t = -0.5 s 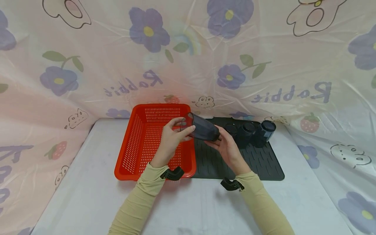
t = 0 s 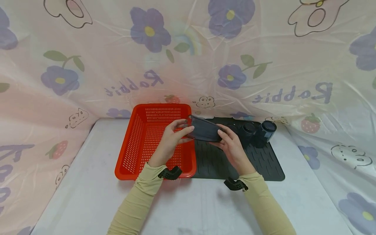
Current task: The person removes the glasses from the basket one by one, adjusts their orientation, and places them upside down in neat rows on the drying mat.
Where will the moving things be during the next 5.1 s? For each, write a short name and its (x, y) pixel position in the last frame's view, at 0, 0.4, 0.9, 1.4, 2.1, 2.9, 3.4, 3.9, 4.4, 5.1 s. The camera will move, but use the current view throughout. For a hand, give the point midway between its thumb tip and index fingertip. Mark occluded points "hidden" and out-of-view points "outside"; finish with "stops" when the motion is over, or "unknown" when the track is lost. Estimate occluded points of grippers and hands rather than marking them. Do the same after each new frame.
dark translucent drinking glass: (205, 130) (206, 130) (206, 131) (208, 131) (211, 129) (214, 128) (213, 130) (210, 132) (209, 134) (208, 135)
left hand: (191, 124) (191, 125) (191, 127) (191, 128) (179, 124) (162, 121) (158, 120) stops
right hand: (218, 127) (218, 130) (221, 128) (223, 125) (226, 121) (225, 122) (220, 125) (216, 126) (213, 129) (210, 130)

